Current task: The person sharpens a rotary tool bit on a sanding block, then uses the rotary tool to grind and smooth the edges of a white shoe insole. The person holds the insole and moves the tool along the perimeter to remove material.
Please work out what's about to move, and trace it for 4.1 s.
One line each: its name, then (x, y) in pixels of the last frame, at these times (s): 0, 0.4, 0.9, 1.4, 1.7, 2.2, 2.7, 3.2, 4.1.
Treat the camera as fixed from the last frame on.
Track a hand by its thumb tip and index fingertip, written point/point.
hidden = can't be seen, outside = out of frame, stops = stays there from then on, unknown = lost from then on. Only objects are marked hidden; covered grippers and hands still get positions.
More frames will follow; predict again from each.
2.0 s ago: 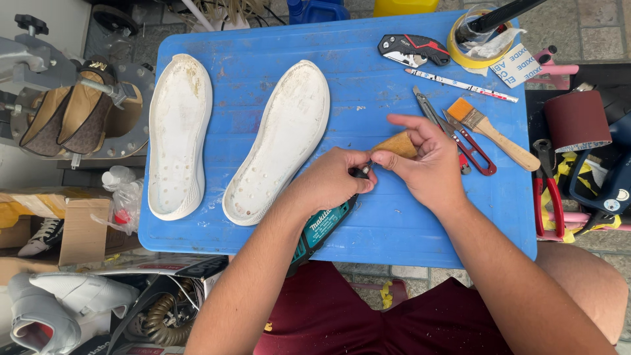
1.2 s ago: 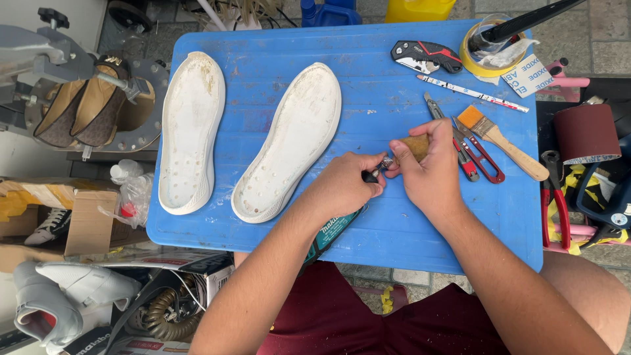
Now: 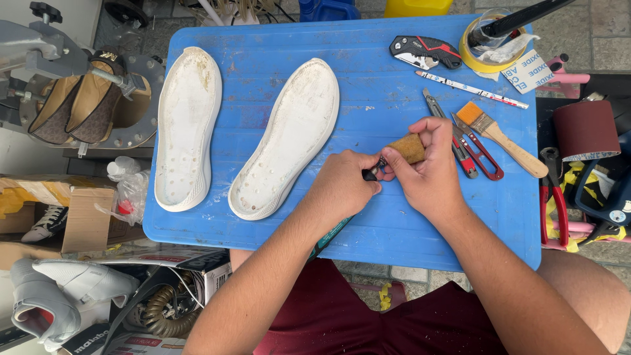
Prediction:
teal Makita rotary tool: (331, 225) (330, 227) (376, 175) (379, 176) (379, 177) (383, 178) (380, 178) (380, 179) (328, 220)
tan sanding block: (406, 150) (403, 144) (408, 145) (413, 144) (423, 141) (422, 141) (419, 138) (415, 147) (419, 150)
left hand: (381, 189)/(386, 165) (380, 188)/(381, 176) (383, 187)/(383, 174) (385, 189)/(385, 172) (385, 190)/(387, 168) (388, 190)/(390, 168) (392, 193)/(394, 169) (390, 195)/(385, 184) (378, 186)/(379, 161)
right hand: (390, 150)/(416, 129) (388, 154)/(393, 138) (389, 145)/(405, 147) (391, 148)/(410, 145) (398, 145)/(418, 140) (398, 143)/(418, 144) (397, 139)/(420, 143) (393, 145)/(415, 147) (400, 144)/(419, 130)

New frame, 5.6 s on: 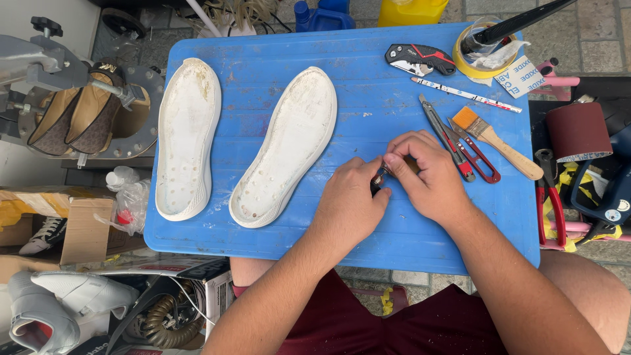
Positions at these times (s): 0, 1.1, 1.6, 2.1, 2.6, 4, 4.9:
teal Makita rotary tool: (377, 182) (331, 221) (331, 225) stops
tan sanding block: (410, 164) (390, 155) (396, 160) (399, 157) (408, 151) (403, 154) (400, 153)
left hand: (385, 194)/(380, 160) (377, 180)/(376, 176) (381, 184)/(383, 176) (383, 183)/(382, 177) (383, 185)/(385, 172) (385, 188)/(383, 179) (386, 191)/(388, 173)
right hand: (386, 159)/(394, 162) (384, 170)/(382, 146) (386, 173)/(381, 137) (383, 160)/(391, 149) (390, 149)/(398, 141) (387, 147)/(397, 140) (391, 158)/(399, 138)

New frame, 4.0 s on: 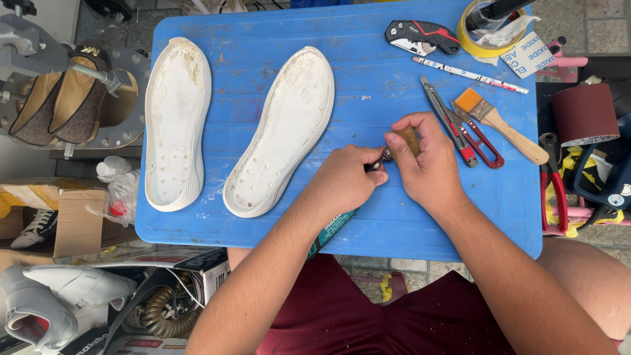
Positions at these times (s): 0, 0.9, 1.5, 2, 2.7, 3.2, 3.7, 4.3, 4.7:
tan sanding block: (407, 141) (405, 140) (423, 144) (408, 145) (416, 141) (412, 141) (422, 140) (411, 147) (411, 149)
left hand: (389, 177)/(386, 168) (389, 180)/(392, 161) (386, 176)/(389, 155) (393, 167)/(393, 161) (394, 166)/(389, 158) (397, 162)/(392, 172) (394, 160)/(385, 161) (398, 164)/(394, 166) (396, 163)/(392, 170)
right hand: (391, 135)/(402, 126) (395, 146)/(404, 125) (404, 149)/(417, 125) (392, 151)/(391, 149) (399, 141)/(403, 139) (392, 146)/(401, 147) (400, 138)/(414, 137) (392, 149)/(406, 146) (392, 145)/(408, 146)

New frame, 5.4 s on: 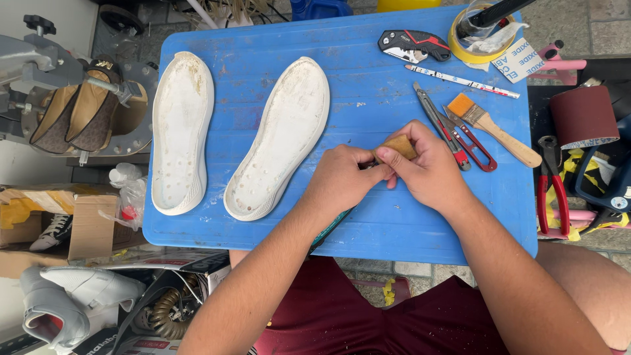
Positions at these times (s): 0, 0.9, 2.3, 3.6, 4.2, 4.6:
teal Makita rotary tool: (332, 223) (371, 161) (327, 220) (319, 216) stops
left hand: (392, 170)/(387, 180) (397, 169)/(382, 179) (383, 175)/(376, 152) (371, 164)/(376, 160) (376, 178)/(373, 162) (379, 181)/(376, 164)
right hand: (381, 152)/(389, 151) (390, 146)/(403, 143) (375, 161)/(382, 152) (379, 161)/(384, 153) (375, 165)/(383, 152) (380, 159)/(384, 152)

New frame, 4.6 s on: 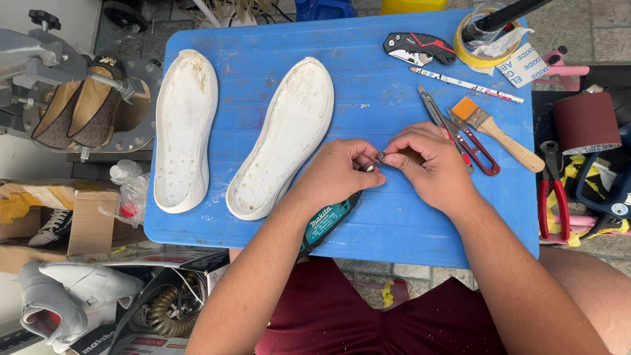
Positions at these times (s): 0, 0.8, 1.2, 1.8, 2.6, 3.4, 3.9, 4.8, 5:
teal Makita rotary tool: (324, 217) (329, 199) (321, 209) (303, 215) (305, 223) (367, 180) (354, 187) (341, 199) (341, 199)
tan sanding block: (412, 156) (404, 152) (396, 163) (224, 162) (213, 126) stops
white shoe sole: (286, 139) (286, 139) (286, 139) (286, 139) (275, 144) (275, 143) (274, 146) stops
left hand: (383, 183)/(380, 166) (334, 216)/(328, 166) (315, 237)/(301, 196) (235, 161)/(216, 146) (252, 203)/(238, 173) (288, 228)/(292, 205) (283, 230)/(287, 203) (288, 198)/(280, 200) (254, 179)/(258, 198)
right hand: (385, 162)/(389, 154) (399, 165)/(408, 146) (389, 181)/(399, 153) (336, 240)/(326, 190) (298, 239)/(307, 204) (360, 187)/(373, 152) (353, 198)/(357, 159) (350, 200)/(332, 181) (328, 213)/(317, 189)

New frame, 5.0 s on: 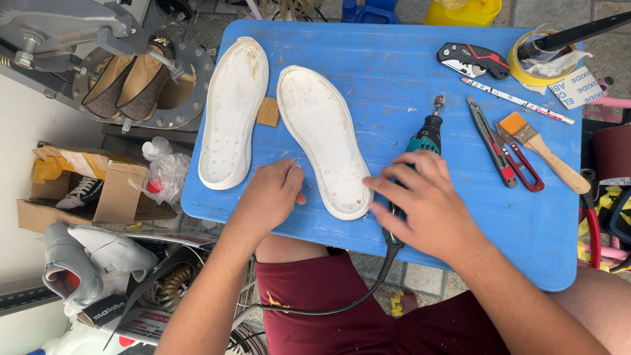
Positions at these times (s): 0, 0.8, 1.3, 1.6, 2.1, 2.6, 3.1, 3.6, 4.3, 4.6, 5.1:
teal Makita rotary tool: (412, 177) (412, 177) (412, 177) (412, 177) (412, 177) (412, 177) (412, 177) (412, 177) (414, 156) (445, 139) (541, 136)
white shoe sole: (324, 141) (323, 112) (337, 160) (336, 160) (342, 160) (322, 179) (342, 73) (336, 73) (346, 74) (350, 99) (350, 111)
left hand: (302, 167)/(300, 186) (369, 165)/(345, 152) (408, 179)/(403, 176) (410, 176)/(402, 172) (371, 202)/(369, 203) (402, 202)/(370, 129) (353, 135)/(366, 73) (351, 138)/(359, 70) (344, 99)/(361, 89) (338, 110)/(342, 101) (470, 227)/(446, 182)
right hand: (374, 209)/(367, 184) (422, 181)/(434, 136) (425, 182)/(423, 139) (422, 182)/(423, 138) (439, 159)/(439, 127) (454, 156)/(434, 140) (424, 173)/(405, 143) (413, 175)/(394, 143) (394, 197)/(417, 151) (429, 184)/(459, 123) (511, 141)/(505, 129)

